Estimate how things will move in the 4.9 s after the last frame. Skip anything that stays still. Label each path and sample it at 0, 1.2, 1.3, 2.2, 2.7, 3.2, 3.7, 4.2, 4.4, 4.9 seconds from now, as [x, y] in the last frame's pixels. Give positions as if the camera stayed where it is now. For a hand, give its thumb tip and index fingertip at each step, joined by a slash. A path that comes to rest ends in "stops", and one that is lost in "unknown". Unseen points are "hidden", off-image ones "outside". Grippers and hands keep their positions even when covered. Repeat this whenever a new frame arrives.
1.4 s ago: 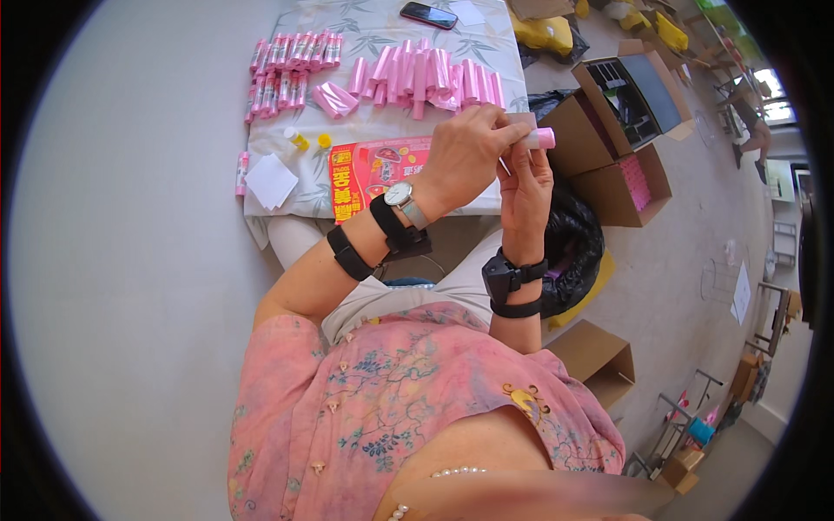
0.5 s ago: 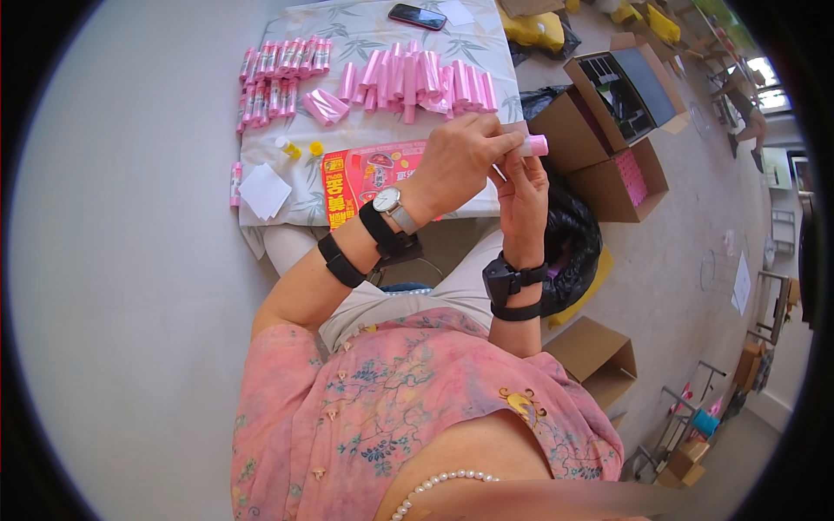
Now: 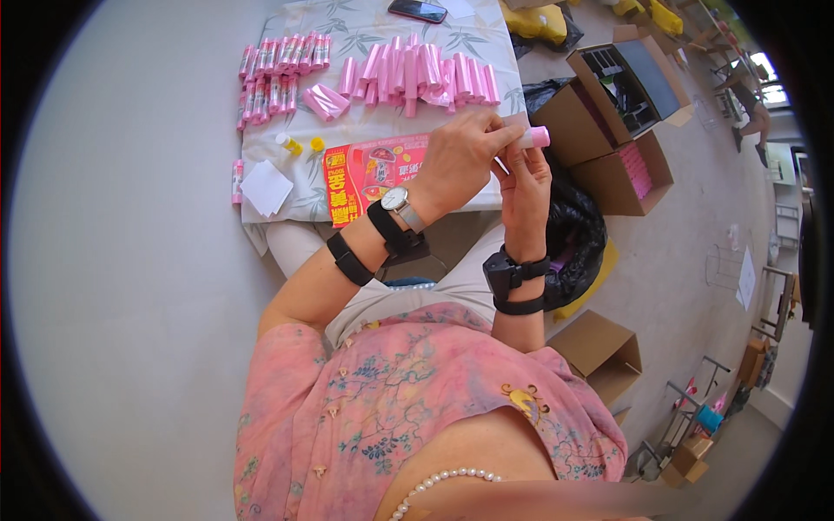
pink roll with printed label: [526, 138] [527, 135] [526, 135] [531, 135] [528, 138] [514, 142] [498, 147] [469, 138] [450, 149] [419, 144]
left hand: [492, 146]/[522, 131] [504, 140]/[508, 131] [503, 143]/[507, 134] [507, 148]/[515, 127] [498, 156]/[518, 140] [485, 167]/[509, 146] [460, 179]/[483, 166] [427, 172]/[439, 164] [425, 174]/[433, 165] [421, 160]/[414, 120]
right hand: [514, 147]/[511, 129] [519, 143]/[516, 126] [519, 141]/[513, 127] [529, 145]/[519, 127] [586, 157]/[514, 128] [517, 141]/[492, 136] [529, 137]/[485, 135] [540, 141]/[536, 114] [470, 156]/[471, 118] [428, 169]/[425, 166]

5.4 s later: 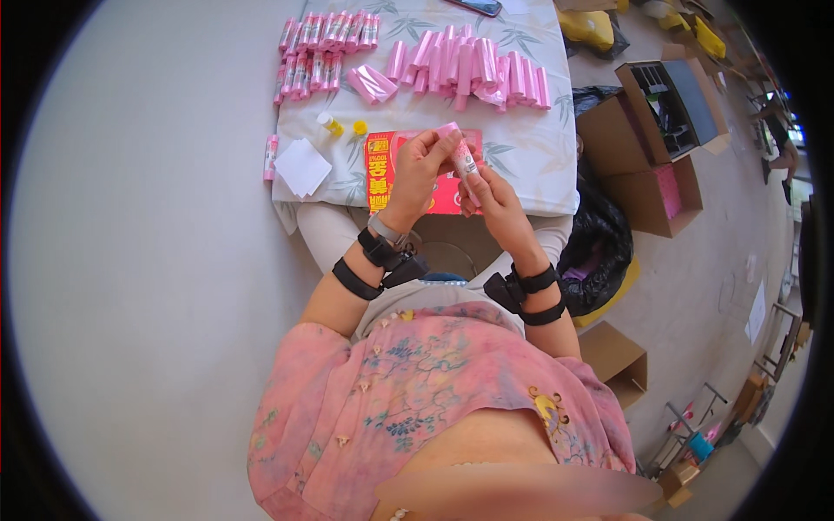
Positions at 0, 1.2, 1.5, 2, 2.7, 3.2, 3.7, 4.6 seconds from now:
pink roll with printed label: [463, 162] [423, 185] [421, 187] [421, 194] [426, 193] [430, 158] [403, 127] [297, 34]
left hand: [450, 133]/[462, 138] [412, 126]/[400, 122] [389, 118]/[400, 121] [404, 117]/[384, 99] [382, 132]/[369, 123] [428, 180]/[437, 170] [392, 134]/[401, 126] [288, 35]/[290, 32]
right hand: [471, 176]/[460, 184] [429, 206]/[439, 188] [433, 211]/[441, 196] [430, 213]/[439, 207] [442, 207]/[443, 202] [450, 169]/[439, 183] [444, 162]/[441, 169] [492, 171]/[484, 175]

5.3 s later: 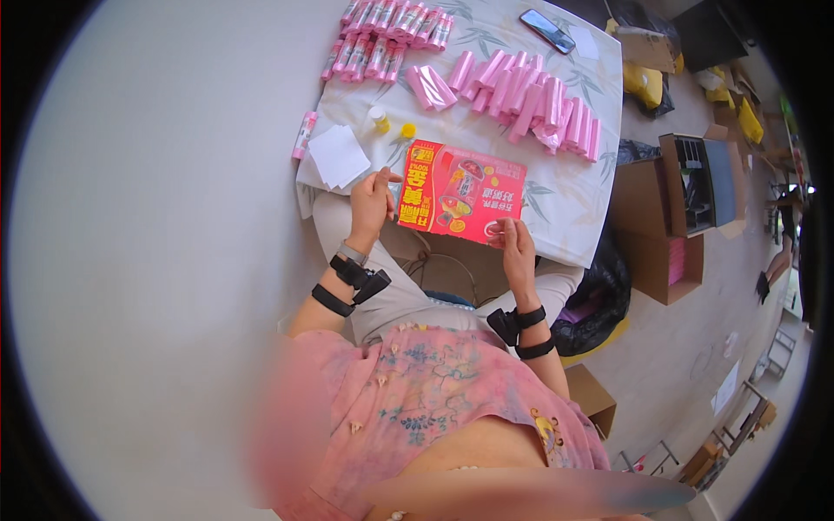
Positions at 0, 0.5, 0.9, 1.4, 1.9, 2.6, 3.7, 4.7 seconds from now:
bunch of white paper labels: [338, 155] [338, 155] [342, 152] [337, 167] [337, 183] [360, 186] [412, 168] [412, 172]
left hand: [392, 171]/[403, 183] [330, 169]/[318, 175] [340, 158]/[330, 165] [336, 176]/[326, 173] [338, 192]/[335, 183] [361, 196]/[358, 182] [349, 150]/[337, 138] [338, 155]/[329, 162]
right hand: [509, 222]/[497, 224] [512, 243]/[502, 241] [501, 245]/[494, 243] [433, 215]/[437, 210] [387, 191]/[392, 177] [385, 178]/[381, 177] [430, 175]/[434, 161] [430, 179]/[434, 168]

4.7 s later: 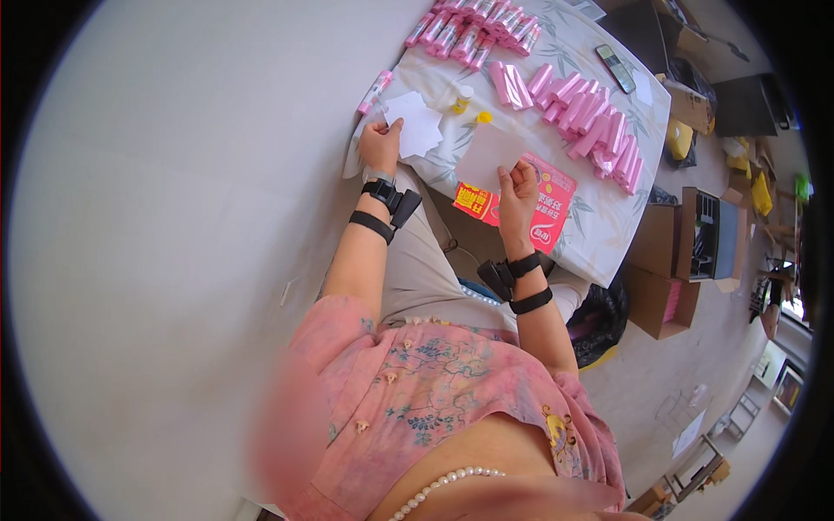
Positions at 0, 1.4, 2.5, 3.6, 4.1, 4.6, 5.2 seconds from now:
bunch of white paper labels: [490, 158] [502, 159] [555, 208] [587, 223] [585, 239] [574, 235] [585, 250]
left hand: [400, 122]/[386, 127] [462, 146]/[457, 132] [542, 215]/[538, 190] [547, 229]/[551, 201] [581, 230]/[589, 225] [566, 228]/[577, 222] [578, 241]/[580, 240]
right hand: [502, 169]/[507, 159] [515, 176]/[517, 167] [562, 220]/[561, 207] [591, 232]/[596, 228] [587, 240]/[593, 235] [584, 242]/[589, 234] [597, 249]/[594, 249]

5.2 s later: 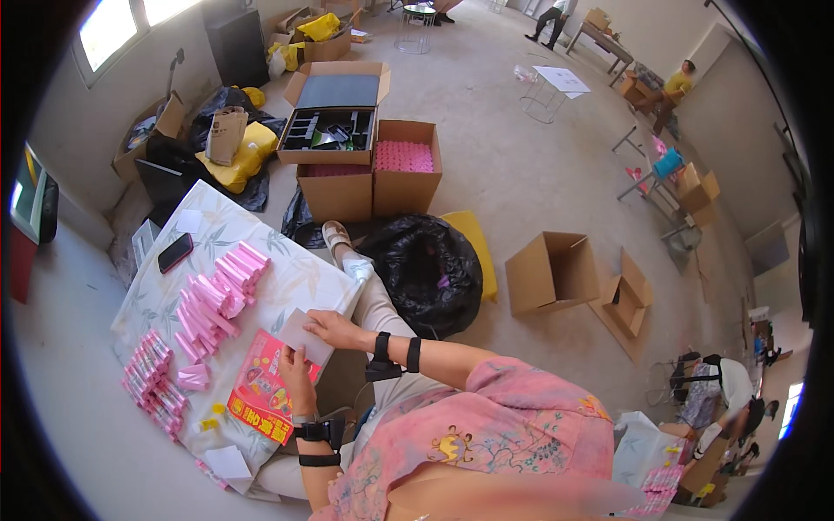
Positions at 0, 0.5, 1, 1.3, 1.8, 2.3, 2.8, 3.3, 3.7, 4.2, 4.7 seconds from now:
bunch of white paper labels: [308, 337] [284, 352] [281, 358] [276, 358] [264, 363] [258, 386] [267, 387] stops
left hand: [300, 345]/[302, 339] [249, 375]/[251, 363] [269, 388]/[258, 382] [264, 389]/[253, 380] [233, 407]/[246, 383] [219, 393]/[243, 380] [234, 386]/[244, 374] [239, 387]/[246, 377] [239, 387]/[241, 374] [235, 390]/[236, 380] [244, 381]/[241, 375]
right hand: [304, 327]/[309, 323] [285, 342]/[292, 339] [285, 349]/[288, 345] [280, 347]/[283, 343] [270, 351]/[275, 353] [256, 368]/[253, 371] [261, 368]/[264, 373] [267, 370]/[269, 375] stops

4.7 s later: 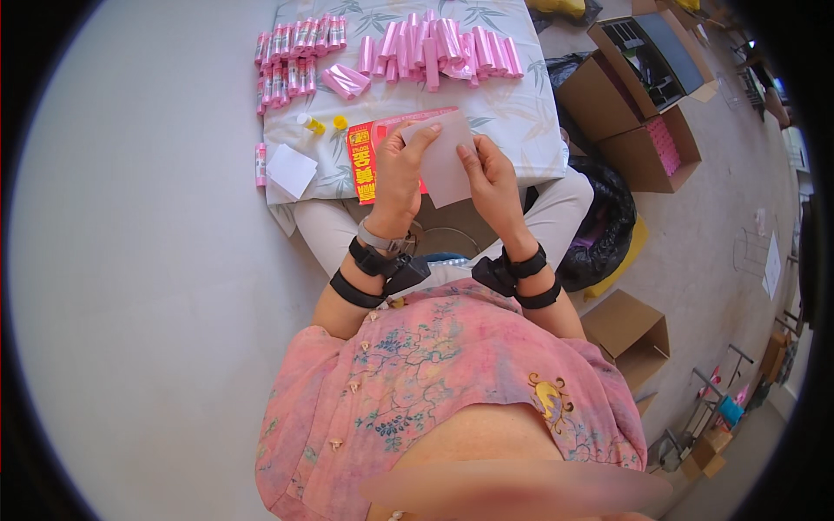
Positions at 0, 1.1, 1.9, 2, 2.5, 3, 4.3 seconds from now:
bunch of white paper labels: [442, 158] [448, 153] [463, 146] [460, 147] [456, 153] [461, 156] [459, 148]
left hand: [434, 129]/[433, 121] [438, 125]/[439, 119] [432, 123]/[435, 127] [434, 123]/[438, 124] [443, 130]/[447, 124] [442, 137]/[448, 130] [446, 129]/[437, 125]
right hand: [462, 150]/[457, 150] [468, 150]/[462, 149] [484, 138]/[474, 141] [481, 141]/[472, 143] [476, 150]/[469, 148] [477, 156]/[469, 154] [476, 147]/[470, 144]

